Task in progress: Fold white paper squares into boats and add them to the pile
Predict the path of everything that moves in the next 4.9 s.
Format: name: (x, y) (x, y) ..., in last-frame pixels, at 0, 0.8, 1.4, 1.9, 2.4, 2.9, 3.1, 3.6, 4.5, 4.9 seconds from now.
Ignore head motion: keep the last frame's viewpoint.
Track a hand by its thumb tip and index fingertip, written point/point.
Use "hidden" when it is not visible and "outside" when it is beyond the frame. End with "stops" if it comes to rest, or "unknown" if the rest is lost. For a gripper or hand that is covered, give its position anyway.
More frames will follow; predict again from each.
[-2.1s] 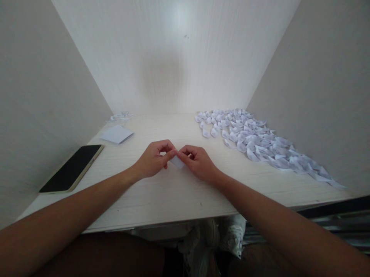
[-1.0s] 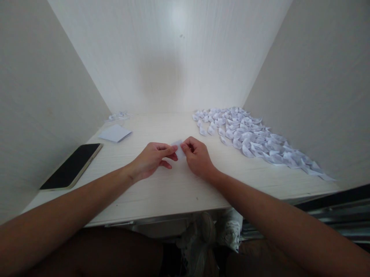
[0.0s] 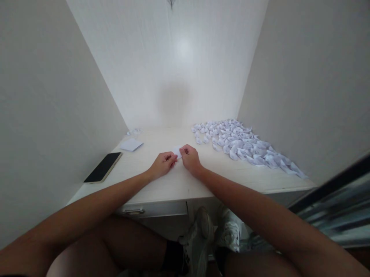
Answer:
left hand: (179, 155)/(176, 163) (176, 148)/(171, 157) (175, 151)/(174, 152) (174, 153)/(174, 152) (175, 154)/(173, 154) (175, 152)/(171, 148) (175, 152)/(170, 142) (174, 150)/(170, 142) (176, 152)/(174, 150) (175, 151)/(175, 148)
right hand: (181, 149)/(182, 153) (180, 150)/(181, 154) (180, 148)/(180, 151) (182, 147)/(178, 149) (182, 149)/(177, 150) (181, 149)/(178, 150) (181, 149)/(178, 150) (179, 152)/(180, 153) (174, 154)/(176, 153) (179, 151)/(179, 150)

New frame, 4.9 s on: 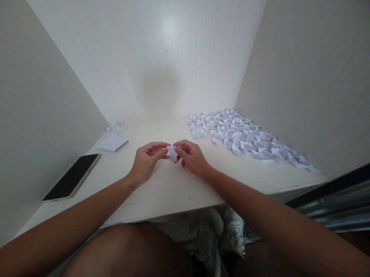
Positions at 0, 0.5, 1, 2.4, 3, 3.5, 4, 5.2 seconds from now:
partly folded white paper: (172, 154) (173, 169) (169, 177) stops
left hand: (168, 149)/(168, 145) (173, 163)/(171, 162) (170, 173)/(171, 167) unknown
right hand: (173, 149)/(173, 147) (179, 161)/(175, 161) (177, 174)/(176, 178) (173, 174)/(174, 178) stops

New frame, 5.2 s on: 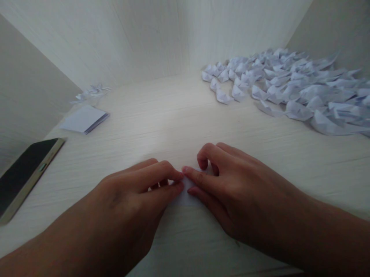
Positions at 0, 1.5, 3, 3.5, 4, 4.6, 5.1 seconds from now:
partly folded white paper: (186, 191) (184, 190) (179, 202) (180, 189) (190, 171) (189, 180) (183, 187)
left hand: (165, 186)/(190, 192) (173, 190)/(186, 192) (165, 223)/(182, 191) (166, 217)/(186, 192) (186, 201)/(181, 189) (179, 193)/(186, 177) (173, 198)/(189, 184)
right hand: (193, 181)/(191, 180) (190, 186)/(189, 175) (190, 197)/(182, 167) (186, 184)/(189, 161) (191, 174)/(184, 158) (191, 174)/(188, 160) (190, 187)/(174, 184)

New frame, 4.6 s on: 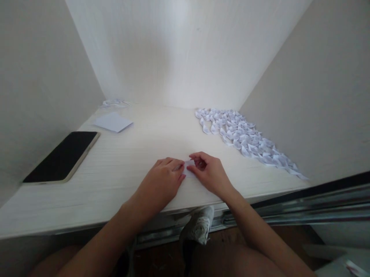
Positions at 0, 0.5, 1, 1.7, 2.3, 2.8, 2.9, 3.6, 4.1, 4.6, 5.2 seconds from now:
partly folded white paper: (188, 168) (186, 170) (187, 169) (186, 167) (186, 170) (189, 172) (190, 172) (192, 177) (194, 175) (190, 172) (203, 154)
left hand: (184, 173)/(185, 167) (181, 175)/(187, 171) (175, 181)/(188, 172) (173, 183)/(191, 170) (179, 184)/(191, 171) (181, 182)/(190, 174) (185, 177)/(189, 173) (191, 176)/(190, 169) (193, 173)/(189, 168) (187, 175)/(189, 165) (208, 162)/(196, 156)
right hand: (189, 166)/(188, 158) (191, 169)/(184, 166) (193, 171)/(185, 170) (192, 168)/(183, 168) (192, 179)/(181, 168) (199, 189)/(190, 172) (196, 190)/(191, 172) (192, 193)/(192, 172) (191, 193)/(193, 173) (194, 192)/(196, 171) (205, 162)/(207, 150)

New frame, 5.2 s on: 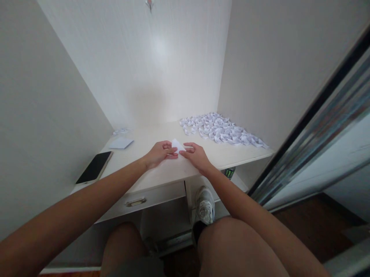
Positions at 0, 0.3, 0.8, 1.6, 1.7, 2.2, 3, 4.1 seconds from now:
partly folded white paper: (178, 147) (168, 143) (161, 139) (161, 138) (161, 138) (163, 138) (165, 141) (166, 140)
left hand: (180, 150)/(174, 149) (171, 147)/(168, 138) (164, 139)/(161, 135) (164, 140)/(160, 136) (164, 139)/(161, 136) (163, 139)/(162, 133) (164, 140)/(165, 140) (165, 140)/(165, 140)
right hand: (180, 151)/(183, 145) (171, 145)/(168, 141) (164, 140)/(162, 135) (164, 140)/(162, 135) (164, 140)/(163, 135) (163, 138)/(165, 135) stops

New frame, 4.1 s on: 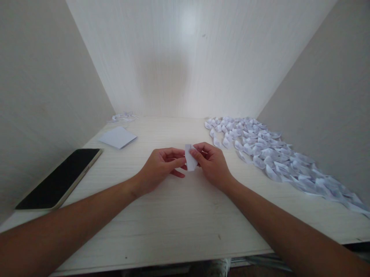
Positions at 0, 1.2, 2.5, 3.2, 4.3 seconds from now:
left hand: (189, 159)/(188, 156) (188, 157)/(188, 154) (188, 159)/(186, 154) (184, 158)/(183, 154) (189, 158)/(181, 153)
right hand: (188, 149)/(189, 152) (184, 158)/(189, 155) (192, 157)/(185, 157) (185, 162)/(182, 156) (182, 162)/(184, 162)

